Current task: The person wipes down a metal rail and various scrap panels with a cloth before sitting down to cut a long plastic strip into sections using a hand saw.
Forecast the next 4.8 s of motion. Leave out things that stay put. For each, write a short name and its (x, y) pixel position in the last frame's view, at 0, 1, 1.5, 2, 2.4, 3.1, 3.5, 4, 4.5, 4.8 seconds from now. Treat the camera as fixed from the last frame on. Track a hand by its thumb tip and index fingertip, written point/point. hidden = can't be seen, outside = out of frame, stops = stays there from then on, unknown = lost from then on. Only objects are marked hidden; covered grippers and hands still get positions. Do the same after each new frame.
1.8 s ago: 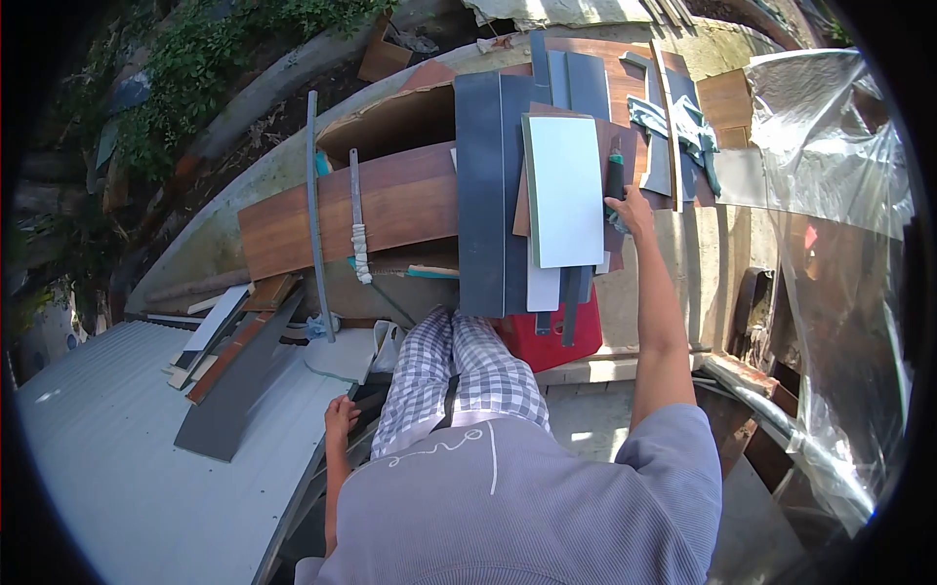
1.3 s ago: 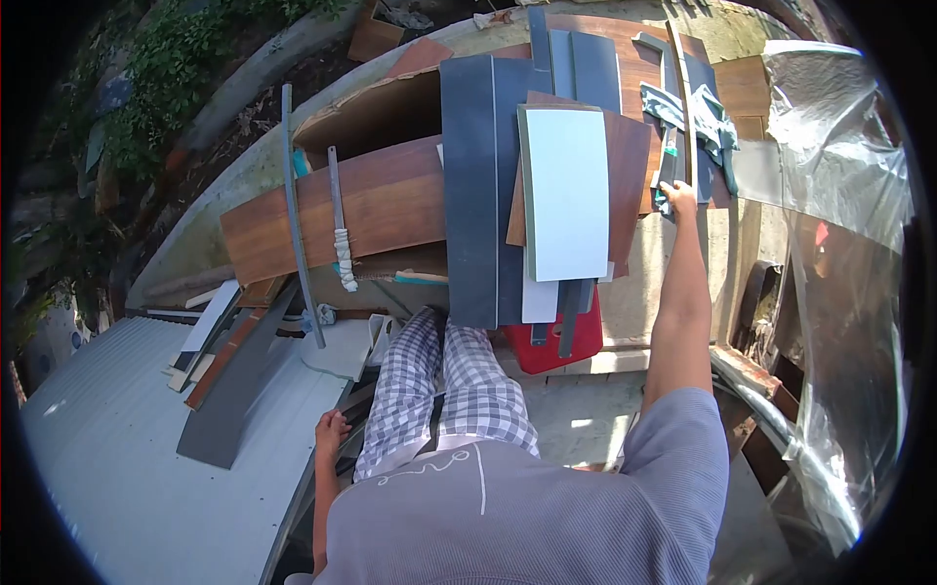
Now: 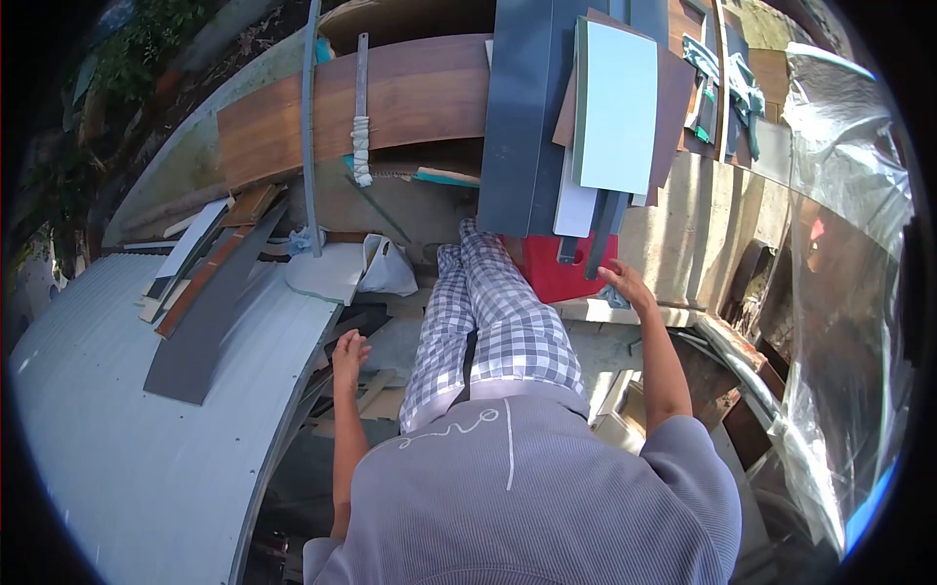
small blue-grey cloth: (616, 297) (610, 239) (482, 287) (497, 108) (519, 302) (565, 286) (562, 294) (597, 308) (640, 326) (665, 337)
red plastic stool: (564, 269) (564, 269) (564, 269) (564, 269) (564, 269) (542, 251) (528, 257) (522, 245) (533, 219) (533, 219)
left hand: (356, 335)/(357, 331) (385, 390)/(385, 384) (391, 392)/(392, 386) (384, 394)/(386, 389) (388, 372)/(389, 364) (386, 370)/(386, 367) (361, 321)/(363, 319) (366, 266)/(352, 264) (370, 251)/(353, 255) (368, 274)/(353, 281)
right hand: (601, 271)/(611, 263) (604, 224)/(621, 217) (467, 299)/(460, 280) (501, 136)/(489, 110) (519, 310)/(509, 306) (553, 260)/(566, 255) (557, 258)/(559, 266) (534, 277)/(533, 281) (569, 312)/(574, 312) (636, 330)/(638, 322)

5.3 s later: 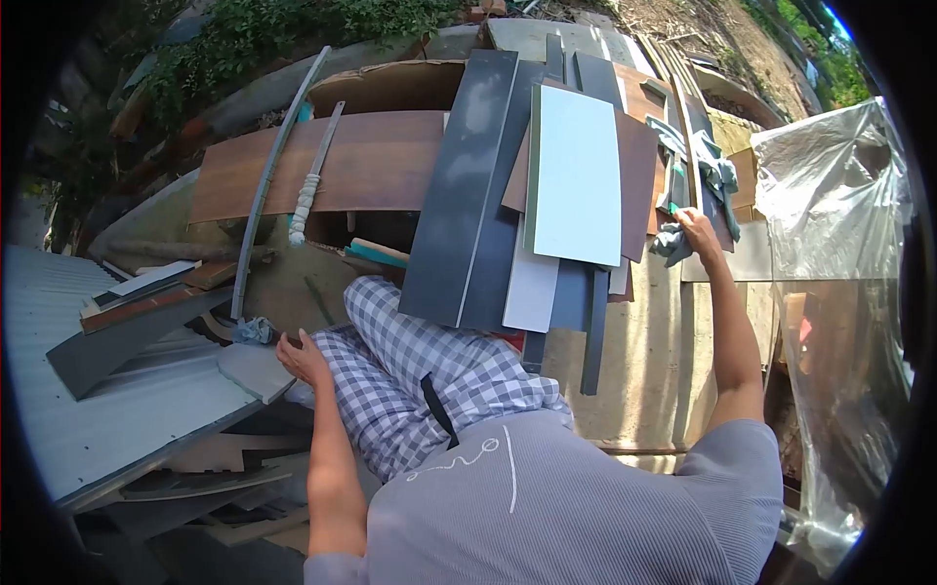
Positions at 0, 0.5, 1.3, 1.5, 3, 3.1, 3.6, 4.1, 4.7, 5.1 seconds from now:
saw blade with cloth-wrapped handle: (315, 174) (315, 174) (315, 174) (315, 174) (315, 174) (315, 174) (315, 174) (300, 186) (419, 216) (460, 229)
small blue-grey cloth: (671, 243) (658, 219) (658, 219) (658, 219) hidden hidden hidden hidden hidden hidden
stack of pale blue and brown panels: (577, 175) (577, 175) (570, 178) (574, 179) (612, 149) stops
narrow white panel: (531, 290) (531, 290) (535, 295) (549, 296) hidden hidden hidden (595, 272) stops
long dark grey strip: (534, 351) (534, 351) (546, 340) (562, 339) hidden hidden hidden hidden hidden hidden
glossy dark grey panel: (458, 187) (458, 187) (458, 187) (458, 187) (488, 180) stops
dark blue panel: (493, 249) (493, 249) (493, 254) (498, 258) (553, 219) stops
left hand: (301, 330)/(283, 333) (499, 345)/(498, 346) (557, 339)/(537, 343) (573, 340)/(552, 343) (257, 266)/(278, 272) (257, 271)/(276, 274) (302, 310)/(305, 311) (302, 223)/(290, 232) (268, 290)/(247, 292) (249, 301)/(236, 303)
right hand: (677, 211)/(679, 212) (630, 306)/(613, 321) (629, 289)/(611, 289) (626, 291)/(609, 291) (477, 171)/(470, 133) (474, 173)/(470, 136) (437, 237)/(437, 197) (367, 288)/(365, 258) (394, 247)/(389, 245) (439, 283)/(441, 268)

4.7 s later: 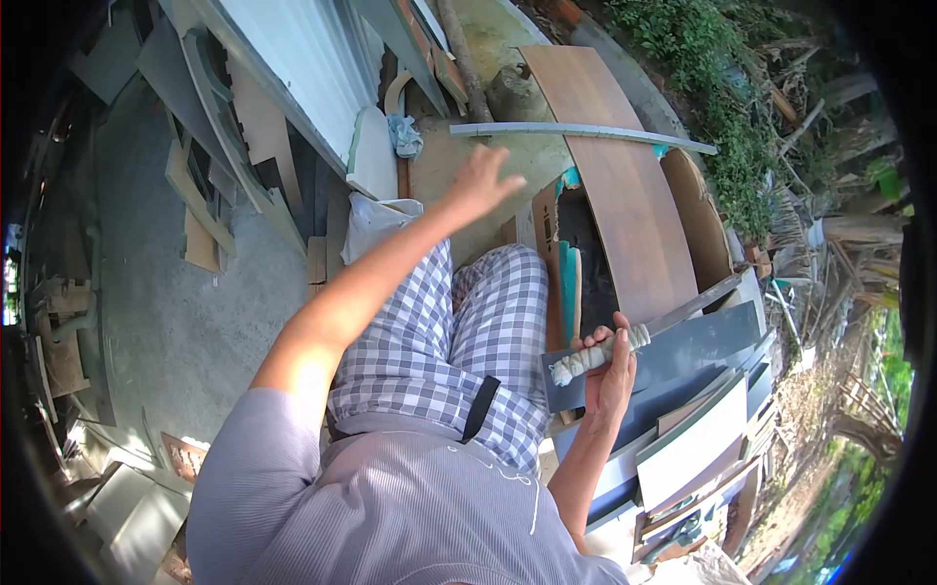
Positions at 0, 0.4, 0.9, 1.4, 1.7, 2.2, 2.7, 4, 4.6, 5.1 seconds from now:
saw blade with cloth-wrapped handle: (644, 333) (640, 373) (614, 310) (536, 301) (497, 295) (488, 282) (489, 279) (483, 263) (507, 239) (508, 246)
long notched grey-green strip: (586, 130) (596, 134) (595, 193) (593, 213) (582, 212) (580, 212) (576, 207) stops
left hand: (520, 181)/(504, 152) (482, 148)/(471, 131) (477, 234)/(480, 245) (470, 228)/(474, 238) (456, 223)/(465, 232) (453, 230)/(461, 234) (457, 229)/(461, 221) stops
right hand: (628, 331)/(616, 315) (603, 380)/(604, 368) (569, 364)/(579, 351) (532, 370)/(559, 333) (496, 352)/(507, 318) (490, 341)/(499, 306) (486, 345)/(496, 312) (487, 328)/(491, 295) (500, 309)/(511, 275) (503, 313)/(513, 281)

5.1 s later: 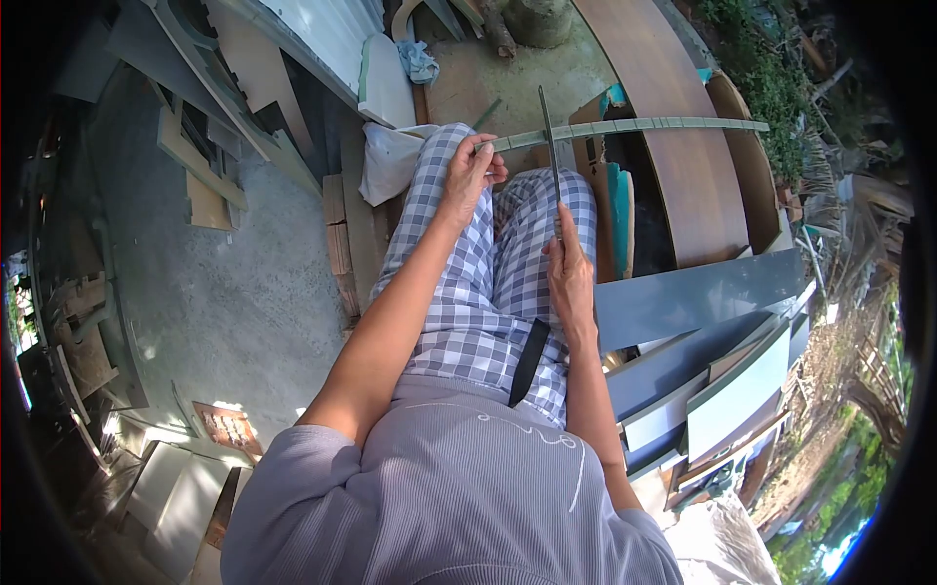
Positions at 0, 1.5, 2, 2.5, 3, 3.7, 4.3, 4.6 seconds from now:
saw blade with cloth-wrapped handle: (553, 168) (590, 120) (568, 143) (582, 151) (521, 160) (498, 165) (494, 171) (495, 174)
long notched grey-green strip: (622, 126) (615, 108) (615, 106) (613, 107) stops
left hand: (489, 146)/(495, 139) (473, 104)/(472, 126) (470, 103)/(471, 127) (472, 108)/(471, 115) (468, 117)/(454, 102) (464, 122)/(456, 112) (468, 129)/(458, 117) (468, 129)/(457, 117)
right hand: (554, 244)/(565, 208) (596, 192)/(607, 157) (578, 206)/(583, 172) (582, 236)/(594, 200) (533, 244)/(544, 205) (514, 256)/(520, 216) (506, 255)/(513, 217) (505, 256)/(512, 215)

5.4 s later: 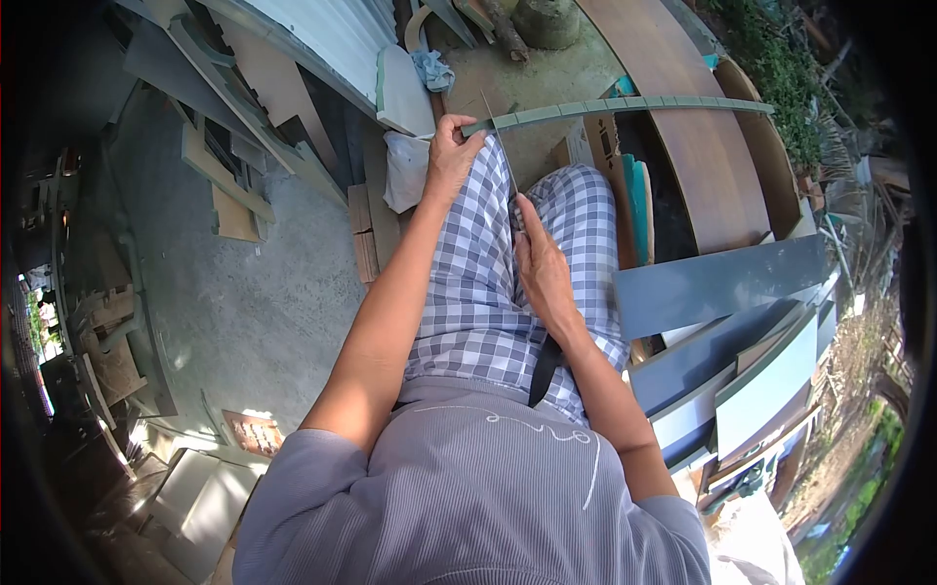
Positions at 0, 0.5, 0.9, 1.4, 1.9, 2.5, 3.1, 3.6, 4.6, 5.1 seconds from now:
saw blade with cloth-wrapped handle: (507, 164) (580, 178) (660, 190) (707, 246) (744, 271) (723, 474) (717, 455) (725, 464) (704, 496) (699, 502)
long notched grey-green strip: (618, 104) (622, 107) (628, 108) (698, 83) stops
stack of pale blue and brown panels: (769, 386) (769, 386) (769, 386) (769, 386) (769, 386) (771, 389) (775, 395) (780, 401) (766, 456) (772, 459)
left hand: (485, 133)/(474, 122) (493, 141)/(481, 128) (519, 164)/(515, 155) (627, 96)/(620, 90) (543, 186)/(533, 171) (550, 198)/(550, 190) (552, 196)/(549, 190) (554, 196)/(551, 190) (548, 194)/(545, 189) (543, 191)/(541, 188)
right hand: (520, 238)/(527, 198) (576, 257)/(601, 217) (634, 291)/(647, 267) (670, 334)/(686, 313) (703, 344)/(718, 327) (711, 454)/(697, 451) (734, 440)/(724, 428) (742, 447)/(738, 438) (715, 494)/(713, 486) (705, 494)/(700, 491)

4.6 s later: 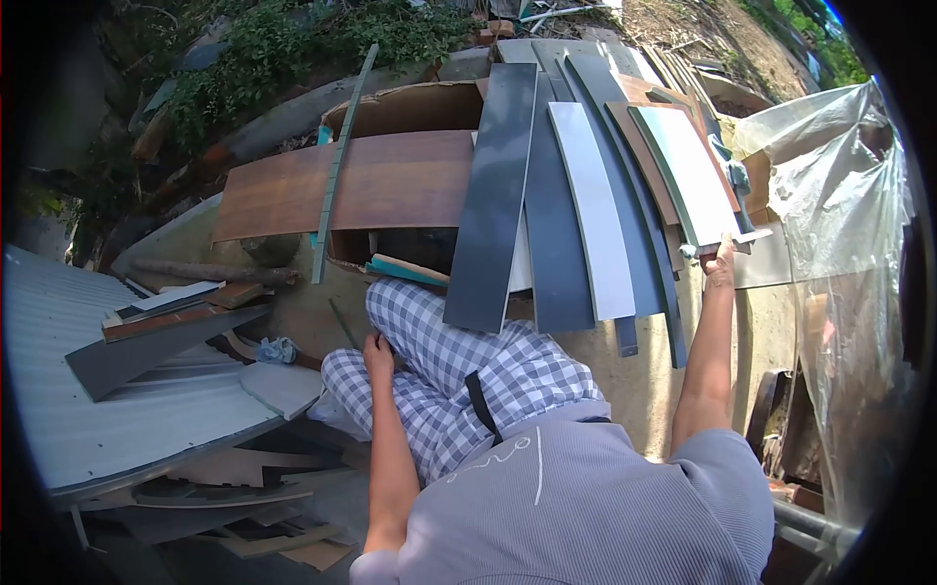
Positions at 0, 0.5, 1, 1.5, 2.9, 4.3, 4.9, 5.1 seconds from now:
saw blade with cloth-wrapped handle: (726, 243) (729, 252) (579, 241) (646, 268) (634, 306) (601, 276) (470, 264) (401, 278)
narrow white panel: (594, 208) (594, 208) (591, 189) (624, 177) hidden hidden hidden hidden
long dark grey strip: (627, 335) (627, 335) (627, 335) (627, 335) (594, 207) (531, 165) (371, 212) (374, 234)
left hand: (381, 335)/(379, 333) (380, 335)/(379, 334) (380, 334)/(380, 332) (380, 334)/(378, 332) (380, 334)/(379, 332) (535, 280)/(512, 251) (391, 341)/(378, 305) (391, 349)/(376, 318)
right hand: (727, 230)/(720, 230) (722, 243)/(718, 249) (590, 282)/(629, 244) (636, 238)/(636, 215) (623, 331)/(626, 343) (578, 309)/(563, 302) (469, 304)/(473, 292) (416, 308)/(426, 280)

